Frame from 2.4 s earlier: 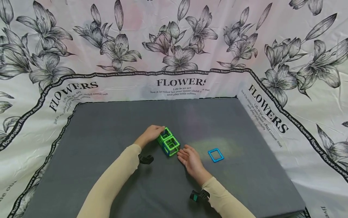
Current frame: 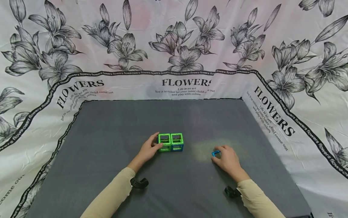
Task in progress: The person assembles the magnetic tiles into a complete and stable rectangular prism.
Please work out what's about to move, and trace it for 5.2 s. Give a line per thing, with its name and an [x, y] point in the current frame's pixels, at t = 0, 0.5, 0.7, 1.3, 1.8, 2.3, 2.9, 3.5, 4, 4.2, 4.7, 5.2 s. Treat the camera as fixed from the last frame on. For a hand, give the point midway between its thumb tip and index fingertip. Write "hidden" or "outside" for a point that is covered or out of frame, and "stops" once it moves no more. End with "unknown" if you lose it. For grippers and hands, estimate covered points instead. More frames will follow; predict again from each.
blue square magnetic tile: [218, 155] [218, 155] [217, 153] [210, 147] [194, 143] [191, 145] [187, 143] [184, 143] [184, 143] stops
right hand: [216, 152] [218, 154] [217, 152] [210, 145] [197, 137] [194, 137] [189, 134] [186, 135] stops

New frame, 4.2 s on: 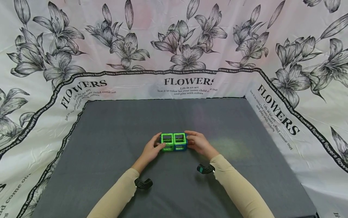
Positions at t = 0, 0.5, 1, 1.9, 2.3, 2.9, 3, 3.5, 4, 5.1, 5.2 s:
left hand: [166, 137] [166, 137] [166, 138] [173, 144] [176, 144] [177, 145] [177, 145] [176, 145] [175, 143] [167, 134] [167, 134]
right hand: [188, 133] [187, 134] [187, 134] [190, 137] [186, 140] [186, 140] [186, 140] [186, 140] [186, 140] [187, 133] [187, 133]

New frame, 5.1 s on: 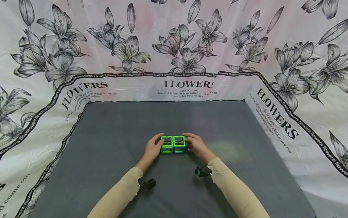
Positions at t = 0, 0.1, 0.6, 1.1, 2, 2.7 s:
right hand: [187, 135] [187, 135] [186, 135] [187, 135] [188, 152] [187, 152]

